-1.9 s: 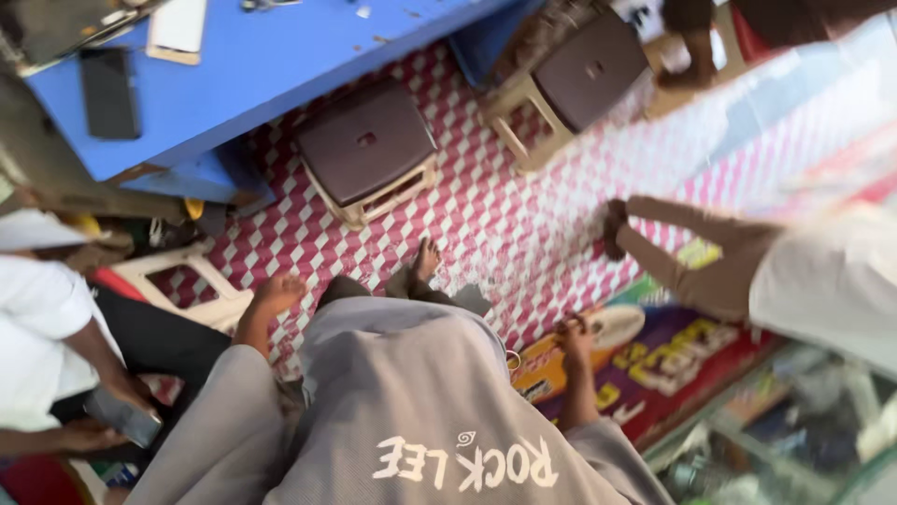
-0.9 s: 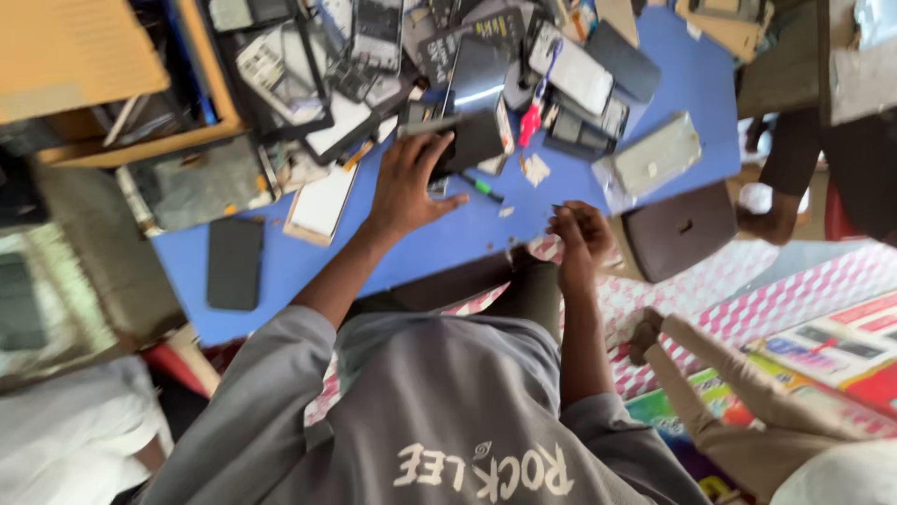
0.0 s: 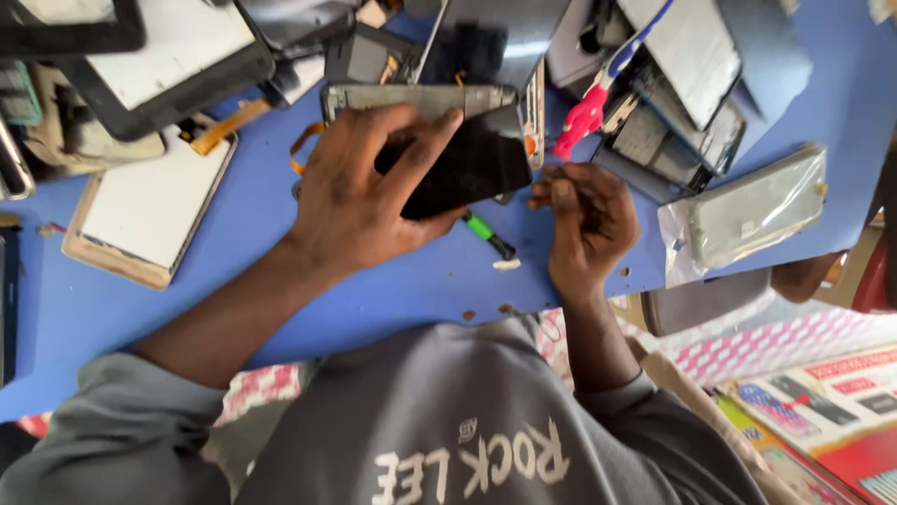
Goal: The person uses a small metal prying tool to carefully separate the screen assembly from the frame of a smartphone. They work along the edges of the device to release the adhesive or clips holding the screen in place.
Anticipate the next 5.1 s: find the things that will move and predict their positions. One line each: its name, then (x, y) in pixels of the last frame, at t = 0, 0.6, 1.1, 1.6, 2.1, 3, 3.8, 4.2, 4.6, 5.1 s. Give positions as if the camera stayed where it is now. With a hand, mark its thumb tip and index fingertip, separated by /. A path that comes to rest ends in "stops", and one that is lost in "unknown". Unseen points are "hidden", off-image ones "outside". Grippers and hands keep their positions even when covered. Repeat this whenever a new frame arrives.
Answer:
black smartphone: (437, 168) (384, 232) (345, 232) (354, 250) (355, 255) (358, 254) (365, 241) (372, 228) (374, 221) (375, 213)
small metal prying blade: hidden (478, 169) (460, 183) (442, 198) (436, 197) (440, 207) (449, 199) (459, 193) (463, 184) (467, 173)
green and black screwdriver: (481, 229) (481, 229) (474, 231) (569, 127) stops
left hand: (458, 199)/(456, 111) (429, 275)/(421, 161) (395, 267)/(376, 143) (410, 279)/(401, 176) (413, 283)/(405, 179) (421, 280)/(405, 178) (429, 260)/(409, 163) (435, 251)/(416, 152) (432, 241)/(418, 142) (433, 241)/(421, 139)
right hand: (562, 179)/(570, 166) (498, 178)/(500, 164) (469, 277)/(467, 275) (460, 196)/(463, 185) (452, 195)/(452, 187) (454, 204)/(443, 199) (464, 197)/(452, 194) (472, 189)/(459, 183) (477, 189)/(470, 191) (471, 175)/(473, 166)

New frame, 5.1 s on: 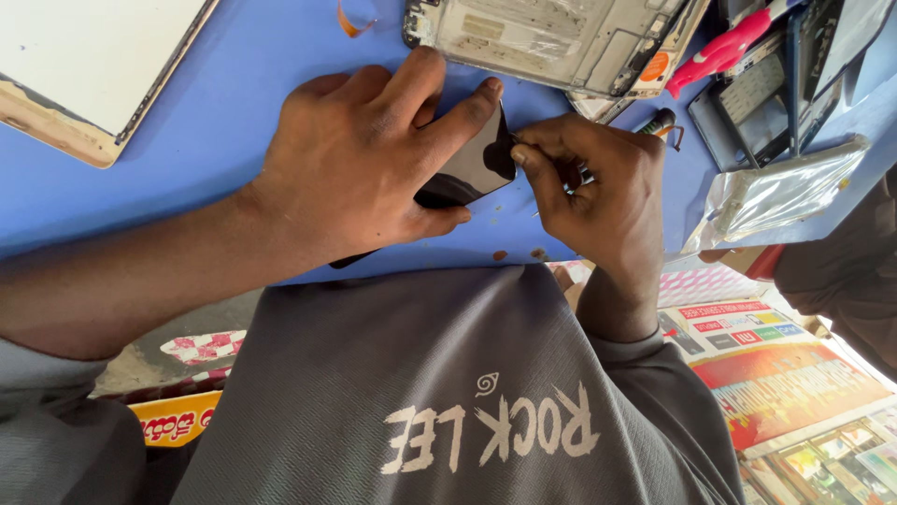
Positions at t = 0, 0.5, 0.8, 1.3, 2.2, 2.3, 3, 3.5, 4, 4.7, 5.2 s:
black smartphone: (408, 180) (412, 174) (416, 167) (426, 154) (431, 140) (430, 141) (425, 143) (422, 146) (419, 146) (421, 145) (426, 146)
small metal prying blade: (516, 140) hidden hidden hidden hidden hidden (527, 99) (521, 97) hidden hidden hidden
left hand: (458, 216)/(489, 92) (465, 210)/(489, 77) (471, 203)/(494, 68) (477, 192)/(507, 54) (474, 186)/(515, 34) (472, 193)/(514, 35) (465, 198)/(506, 35) (466, 201)/(504, 42) (470, 200)/(500, 41) (477, 188)/(496, 46) (479, 186)/(496, 46)
right hand: (519, 143)/(526, 133) (523, 133)/(525, 129) (531, 134)/(532, 125) (538, 132)/(541, 127) (562, 113)/(554, 98) (566, 109)/(556, 93) (545, 104)/(546, 90) (541, 104)/(542, 90) (531, 104)/(532, 85) (521, 100)/(527, 96) (527, 125)/(531, 114)

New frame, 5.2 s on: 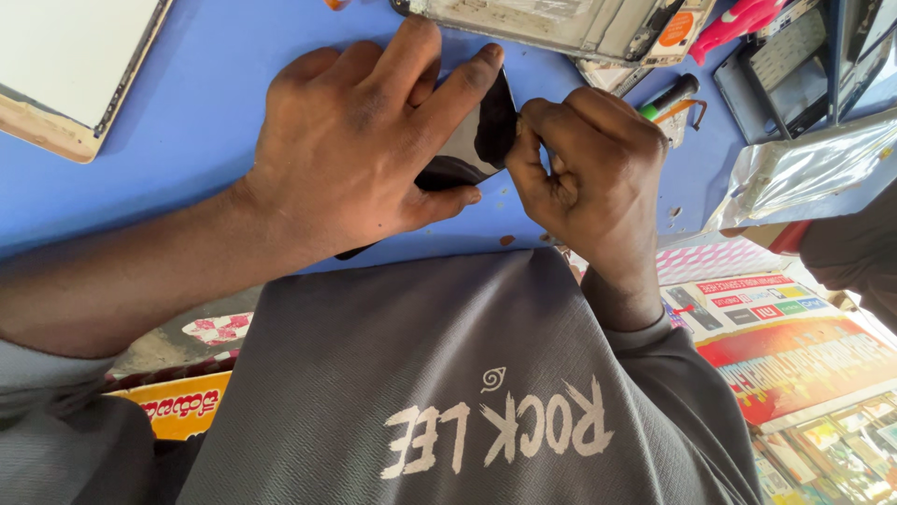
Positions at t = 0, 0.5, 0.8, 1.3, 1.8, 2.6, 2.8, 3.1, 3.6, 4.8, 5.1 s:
black smartphone: (413, 159) (416, 159) (417, 159) (419, 155) (417, 161) (407, 169) (406, 170) (406, 173) (404, 176) (403, 174) (388, 175)
small metal prying blade: hidden hidden hidden (550, 131) (558, 119) (508, 121) (506, 121) (508, 124) hidden (516, 135) (503, 140)
left hand: (471, 196)/(484, 54) (470, 202)/(489, 56) (470, 201)/(489, 58) (474, 199)/(487, 59) (466, 211)/(498, 58) (463, 219)/(489, 62) (464, 221)/(489, 64) (464, 224)/(488, 71) (463, 218)/(480, 77) (461, 215)/(474, 72) (450, 221)/(446, 56)
right hand: (522, 130)/(525, 120) (522, 135)/(534, 148) (522, 137)/(533, 144) (531, 116)/(543, 115) (561, 126)/(572, 89) (525, 118)/(529, 119) (522, 123)/(526, 126) (521, 126)/(525, 123) (510, 128)/(514, 130) (531, 143)/(526, 129) (516, 139)/(521, 125)

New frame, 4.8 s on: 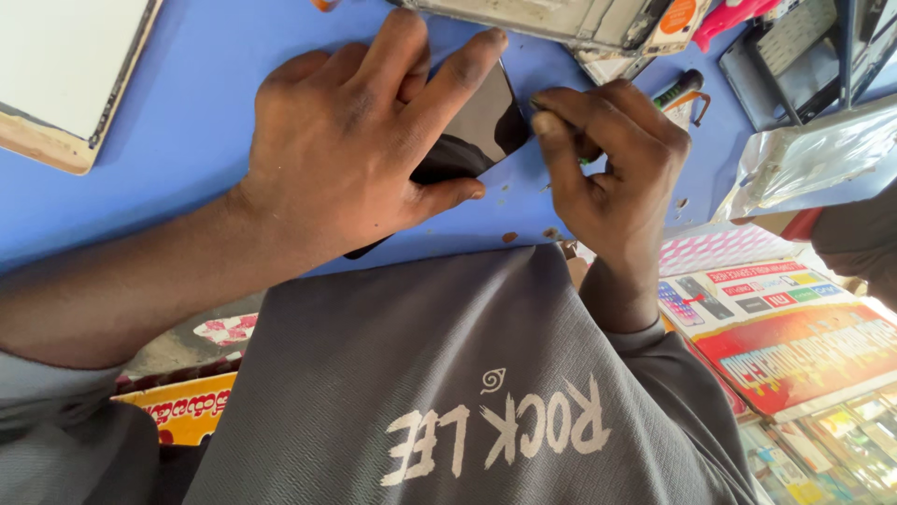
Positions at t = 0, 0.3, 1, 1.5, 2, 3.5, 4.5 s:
black smartphone: (416, 151) (400, 152) (393, 158) (391, 159) (389, 164) (388, 175) (324, 94)
small metal prying blade: (535, 108) (522, 113) (508, 104) (568, 137) (510, 121) hidden hidden
green and black screwdriver: (657, 102) (657, 102) (657, 102) (688, 93) stops
left hand: (478, 196)/(493, 31) (466, 203)/(463, 15) (469, 207)/(446, 29) (458, 203)/(444, 39) (461, 209)/(455, 44) (460, 202)/(438, 57) (361, 135)/outside
right hand: (551, 116)/(546, 101) (536, 112)/(542, 95) (528, 100)/(529, 95) (583, 124)/(590, 125) (525, 120)/(530, 114) (487, 109)/(494, 110) (391, 95)/(411, 83)

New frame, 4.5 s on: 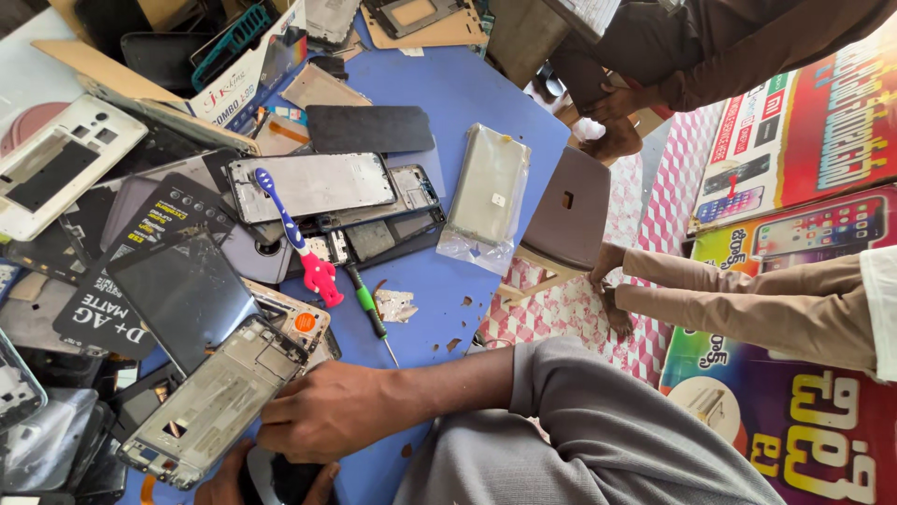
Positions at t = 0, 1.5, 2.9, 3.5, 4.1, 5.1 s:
black smartphone: (285, 481) (277, 470) hidden (270, 476) outside (284, 498)
right hand: (289, 453)/(289, 437) (301, 420)/(276, 421) (301, 431)/(269, 445) (304, 446)/(278, 456) (321, 398)/(305, 398) (310, 394)/(297, 393)

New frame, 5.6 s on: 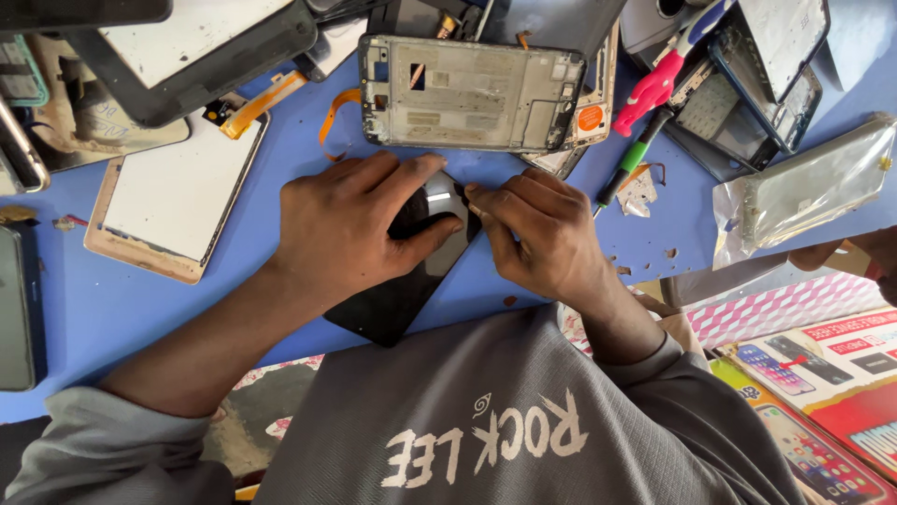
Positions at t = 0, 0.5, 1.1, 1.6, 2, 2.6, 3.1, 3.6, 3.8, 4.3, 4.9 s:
black smartphone: (401, 257) (408, 249) (416, 239) (423, 235) (436, 189) (451, 147) (443, 205) stops
small metal prying blade: (464, 192) (481, 195) (501, 199) hidden hidden hidden hidden hidden hidden hidden (537, 146)
left hand: (453, 226)/(433, 158) (462, 213)/(442, 151) (474, 207)/(458, 146) (484, 193)/(468, 145) (478, 208)/(473, 118) (492, 166)/(500, 74) (496, 214)/(505, 138) (497, 215)/(500, 139) (497, 217)/(499, 139) (498, 219)/(504, 134) (501, 212)/(496, 130)
right hand: (489, 205)/(475, 194) (500, 207)/(479, 189) (508, 195)/(497, 184) (513, 174)/(504, 165) (512, 114)/(508, 98) (550, 46)/(547, 31) (532, 158)/(530, 152) (536, 161)/(534, 153) (538, 161)/(539, 156) (545, 166)/(547, 159) (550, 153)/(549, 138)

